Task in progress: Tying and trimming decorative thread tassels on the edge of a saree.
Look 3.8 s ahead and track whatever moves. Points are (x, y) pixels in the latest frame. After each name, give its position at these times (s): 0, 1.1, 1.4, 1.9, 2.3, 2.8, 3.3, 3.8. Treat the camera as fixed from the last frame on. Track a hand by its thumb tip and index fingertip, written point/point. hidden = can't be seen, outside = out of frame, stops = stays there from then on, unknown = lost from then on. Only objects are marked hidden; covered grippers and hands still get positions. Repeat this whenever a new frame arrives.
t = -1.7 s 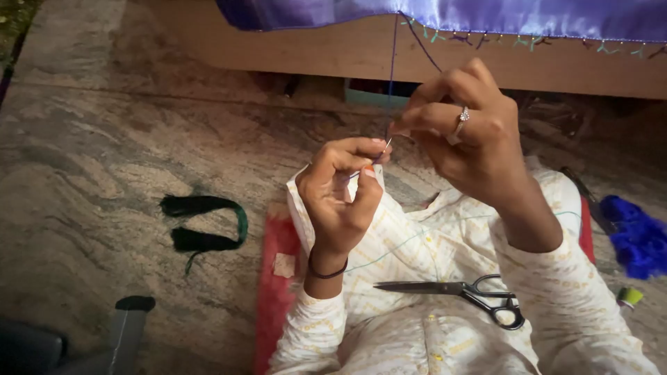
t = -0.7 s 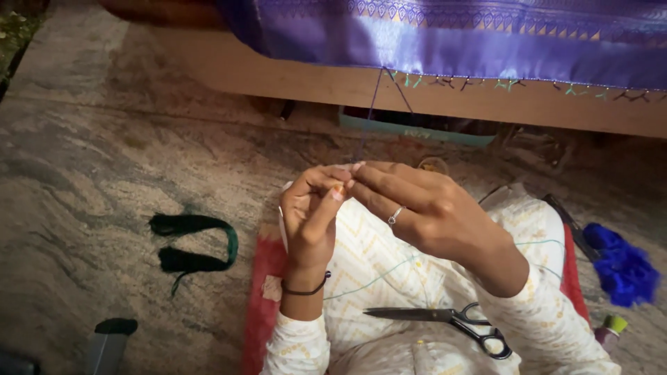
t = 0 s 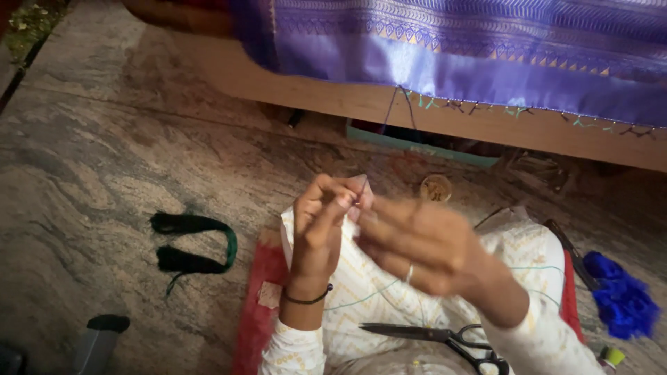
needle with purple thread: (360, 200) (327, 229) (357, 224) (376, 128) (384, 121) (397, 112) (407, 113) (391, 118)
left hand: (344, 198)/(346, 199) (318, 176)/(324, 171) (381, 120)/(387, 121) (367, 125)/(371, 128) (373, 104)/(373, 125) (390, 95)/(395, 106) (395, 106)/(400, 104) (380, 116)/(383, 108)
right hand: (370, 239)/(361, 233) (330, 294)/(321, 277) (369, 321)/(365, 316) (384, 122)/(377, 122) (398, 123)/(401, 119) (408, 121)/(402, 115) (416, 113)/(428, 85) (393, 120)/(396, 119)

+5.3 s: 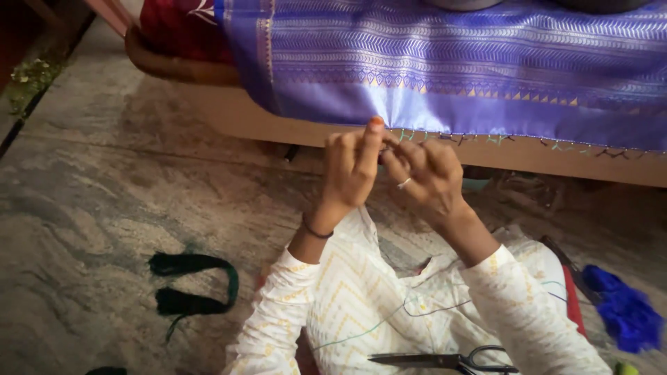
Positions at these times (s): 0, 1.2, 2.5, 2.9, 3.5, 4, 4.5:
black tailoring scissors: (450, 361) (450, 361) (450, 361) (437, 369) (484, 298) (484, 191) (483, 186)
needle with purple thread: (384, 152) (395, 141) (359, 191) (360, 208) (408, 253) (413, 272) (414, 276)
left hand: (380, 123)/(394, 140) (389, 133)/(393, 133) (360, 158)/(355, 149) (378, 130)/(382, 132) (375, 137)/(377, 138) stops
right hand: (393, 158)/(383, 145) (397, 142)/(402, 131) (393, 202)/(393, 192) outside/(464, 364) (506, 337)/(493, 301) (487, 231)/(524, 223) (489, 220)/(519, 215)

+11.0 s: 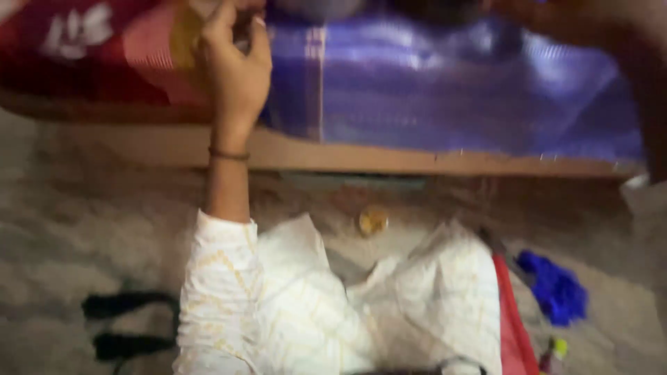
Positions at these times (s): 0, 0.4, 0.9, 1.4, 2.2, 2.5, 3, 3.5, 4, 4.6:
needle with purple thread: hidden (369, 288) (432, 286) (436, 287) (451, 315) (446, 322) (430, 326) (432, 248) (393, 233) (392, 224)
left hand: (255, 16)/(254, 4) (350, 263)/(352, 259) (421, 295)/(428, 289) (376, 248)/(376, 246) (391, 216)/(386, 214) (388, 206)/(373, 192) (385, 220)/(380, 211) (396, 210)/(408, 209) (376, 219)/(390, 218) (377, 214)/(389, 214)
right hand: (482, 49)/(494, 16) (470, 262)/(466, 251) (455, 292)/(446, 283) (513, 293)/(504, 285) (508, 309)/(506, 308) (492, 316)/(489, 316) (483, 313)/(480, 314) (440, 237)/(443, 231) (401, 245)/(400, 236) (401, 236)/(400, 229)

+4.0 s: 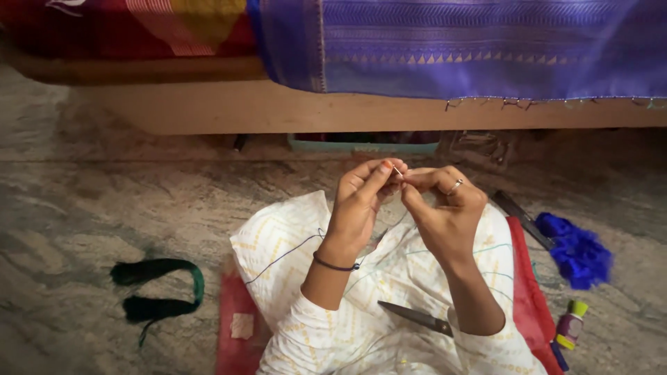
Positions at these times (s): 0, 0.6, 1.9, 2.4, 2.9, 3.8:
needle with purple thread: (400, 177) (399, 171) (426, 134) (429, 133) (428, 132) (450, 178)
left hand: (384, 166)/(397, 166) (384, 163)/(396, 163) (418, 125)/(425, 128) (419, 121)/(427, 122) (420, 123)/(433, 126) (425, 153)/(435, 147)
right hand: (408, 185)/(408, 176) (408, 181)/(407, 174) (430, 139)/(433, 132) (432, 136)/(436, 129) (432, 136)/(437, 130) (464, 202)/(465, 202)

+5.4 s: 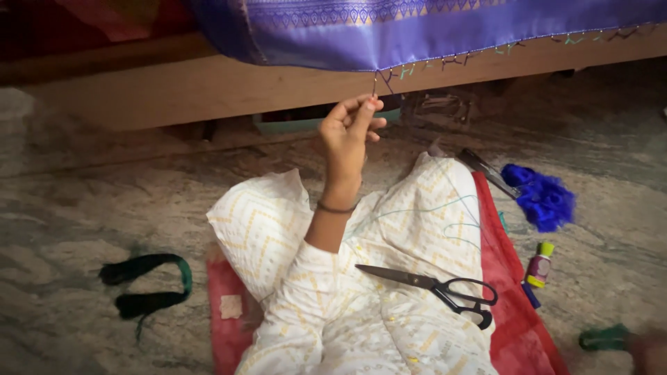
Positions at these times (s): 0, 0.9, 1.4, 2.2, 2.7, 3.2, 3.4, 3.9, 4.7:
needle with purple thread: (375, 96) (387, 136) (381, 151) (380, 134) (366, 198) (384, 121) (378, 109) (382, 103) (389, 84)
left hand: (370, 103)/(373, 99) (373, 160)/(369, 158) (370, 163)/(368, 159) (266, 169)/(269, 164) (362, 128)/(368, 125) (377, 113)/(383, 116) (372, 114)/(375, 115) (369, 96)/(368, 104) (382, 72)/(384, 80)
right hand: (615, 284)/(624, 279) (406, 138)/(394, 134) (399, 152)/(390, 146) (514, 203)/(517, 191) (373, 286)/(367, 281) (402, 145)/(399, 137) (385, 109)/(382, 103) (384, 110)/(387, 102) (397, 97)/(390, 88)

